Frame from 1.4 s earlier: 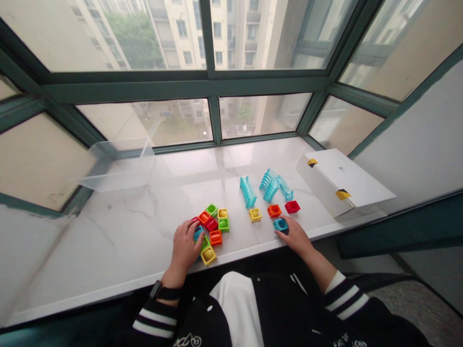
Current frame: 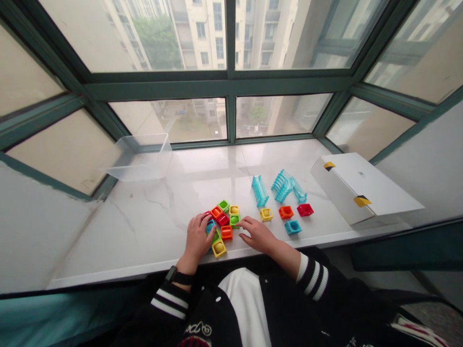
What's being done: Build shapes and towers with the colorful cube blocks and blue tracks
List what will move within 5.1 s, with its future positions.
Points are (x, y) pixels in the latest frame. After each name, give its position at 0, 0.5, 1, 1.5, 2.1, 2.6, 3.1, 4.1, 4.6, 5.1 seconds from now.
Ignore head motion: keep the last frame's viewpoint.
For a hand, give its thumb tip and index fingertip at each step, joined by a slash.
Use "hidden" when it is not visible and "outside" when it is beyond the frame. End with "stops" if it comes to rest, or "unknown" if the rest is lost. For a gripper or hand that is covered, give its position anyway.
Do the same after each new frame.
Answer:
yellow cube block: (218, 249) (219, 249) (224, 247) (230, 245) (235, 243) (243, 222) (237, 230) (261, 220) (277, 207) (274, 207)
left hand: (214, 226)/(213, 216) (214, 226)/(213, 216) (215, 227)/(214, 216) (215, 227)/(214, 217) (223, 235)/(225, 223) (236, 233)/(235, 216) (235, 237)/(238, 220) (251, 227)/(247, 214) (260, 218)/(260, 212) (265, 222)/(261, 208)
right hand: (240, 235)/(234, 227) (232, 258)/(222, 251) (230, 258)/(229, 251) (233, 255)/(236, 247) (238, 251)/(240, 243) (247, 230)/(247, 213) (241, 237)/(239, 217) (262, 229)/(260, 215) (279, 214)/(278, 203) (276, 214)/(275, 203)

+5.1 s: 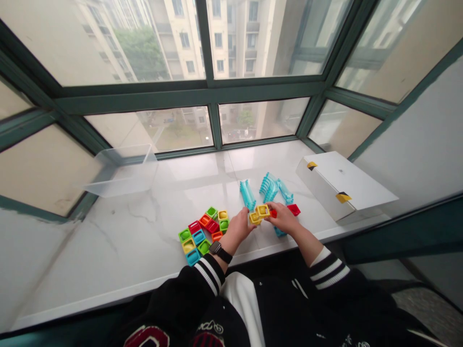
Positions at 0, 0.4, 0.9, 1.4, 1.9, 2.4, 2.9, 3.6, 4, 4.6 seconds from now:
yellow cube block: (263, 211) (260, 212) (257, 215) stops
green cube block: (224, 226) (224, 226) (224, 226) (224, 226) (224, 226) (224, 226) (224, 226) (226, 226) (227, 229) (231, 234)
left hand: (256, 227)/(250, 213) (255, 225)/(251, 212) (254, 224)/(253, 215) (253, 223)/(252, 215) (225, 216)/(222, 210) (195, 237)/(195, 232) (191, 243)/(193, 234) (214, 242)/(214, 225) (228, 243)/(226, 221) (226, 242)/(223, 222)
right hand: (266, 218)/(264, 207) (263, 218)/(260, 208) (260, 221)/(257, 211) (260, 222)/(257, 211) (260, 222)/(258, 212) (261, 220)/(259, 206) (243, 225)/(239, 221) (231, 239)/(226, 228) (233, 239)/(227, 231) (237, 237)/(236, 236)

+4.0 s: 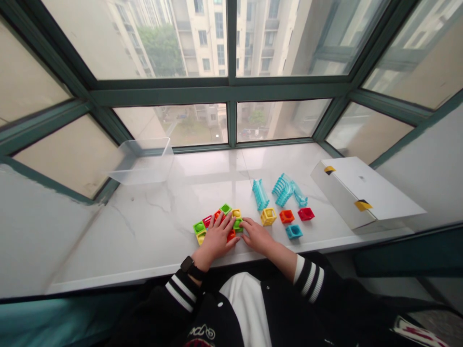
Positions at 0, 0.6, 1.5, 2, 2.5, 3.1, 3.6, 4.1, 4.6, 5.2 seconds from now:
green cube block: (238, 226) (241, 230) (237, 220) (242, 220) (242, 219) (252, 226) (280, 233) (272, 234) stops
left hand: (238, 239)/(237, 218) (237, 238)/(235, 218) (239, 228)/(232, 217) (243, 226)/(235, 214) (243, 228)/(241, 214) (247, 228)/(246, 220) (218, 215)/(226, 213) (197, 222)/(203, 216) (195, 223)/(200, 217) (193, 225)/(198, 220)
right hand: (243, 236)/(238, 227) (248, 234)/(246, 233) (246, 229)/(247, 213) (247, 226)/(247, 212) (248, 227)/(247, 210) (255, 232)/(249, 218) (285, 238)/(276, 225) (278, 239)/(271, 229) (275, 239)/(271, 228) (280, 222)/(279, 212)

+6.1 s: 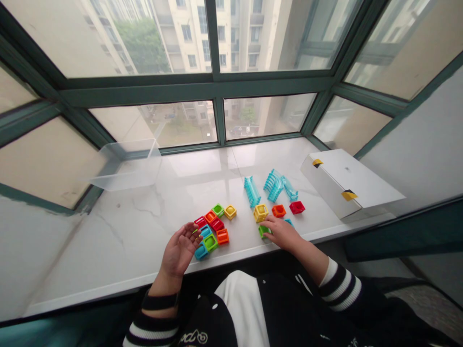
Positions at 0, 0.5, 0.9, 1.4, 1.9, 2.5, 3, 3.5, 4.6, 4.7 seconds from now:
left hand: (186, 229)/(191, 224) (190, 228)/(192, 225) (211, 237)/(210, 229) (224, 234)/(227, 228) (217, 195)/(219, 194) (216, 190)/(215, 190) (206, 184)/(207, 187) (217, 202)/(218, 202) (214, 237)/(220, 228) (214, 237)/(219, 229)
right hand: (265, 233)/(259, 226) (263, 233)/(257, 225) (240, 240)/(234, 231) (219, 238)/(214, 235) (185, 273)/(195, 259) (183, 285)/(193, 275) (184, 306)/(199, 293) (198, 266)/(198, 266) (227, 242)/(221, 234) (229, 243)/(223, 235)

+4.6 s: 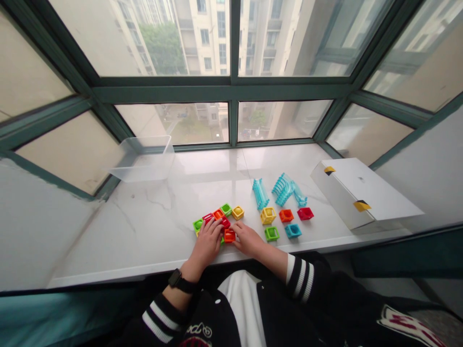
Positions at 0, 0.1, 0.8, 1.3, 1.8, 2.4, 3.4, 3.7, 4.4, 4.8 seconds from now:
orange cube block: (229, 235) (231, 236) (236, 228) (232, 229) (240, 225) (257, 220) (290, 212) stops
left hand: (220, 234)/(226, 226) (220, 234)/(226, 227) (232, 236)/(229, 221) (231, 231)/(227, 224) (239, 232)/(236, 220) (254, 235)/(251, 216) (220, 228)/(220, 219) (219, 228)/(220, 221) stops
right hand: (233, 241)/(227, 232) (234, 242)/(229, 233) (240, 238)/(239, 224) (237, 236)/(238, 219) (241, 236)/(245, 212) (254, 230)/(257, 208) (286, 216)/(291, 205) (285, 217)/(290, 203) (285, 216)/(287, 206) (285, 216)/(287, 206)

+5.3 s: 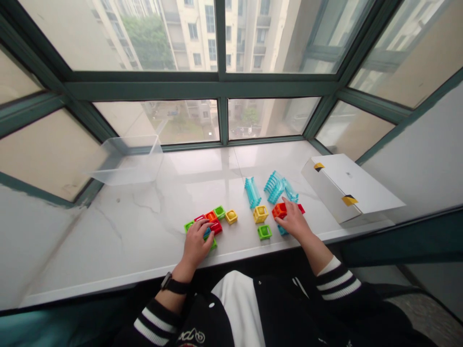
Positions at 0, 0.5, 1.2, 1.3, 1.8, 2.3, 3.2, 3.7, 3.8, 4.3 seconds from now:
yellow cube block: (231, 217) (231, 217) (232, 219) (232, 219) (230, 225) (232, 227) (226, 229) (230, 229) (231, 227) (234, 227)
left hand: (213, 231)/(215, 225) (213, 231)/(215, 224) (213, 232)/(216, 229) (213, 232)/(216, 229) (213, 233)/(215, 232) (216, 234)/(219, 227) (225, 232)/(225, 232) (229, 233)/(229, 233) (228, 234)/(228, 227) (231, 239)/(229, 221)
right hand: (278, 216)/(282, 199) (252, 227)/(245, 219) (233, 238)/(230, 220) (233, 238)/(229, 222) (235, 236)/(232, 229) (239, 232)/(237, 230) (233, 229)/(232, 229) (233, 231)/(229, 219) stops

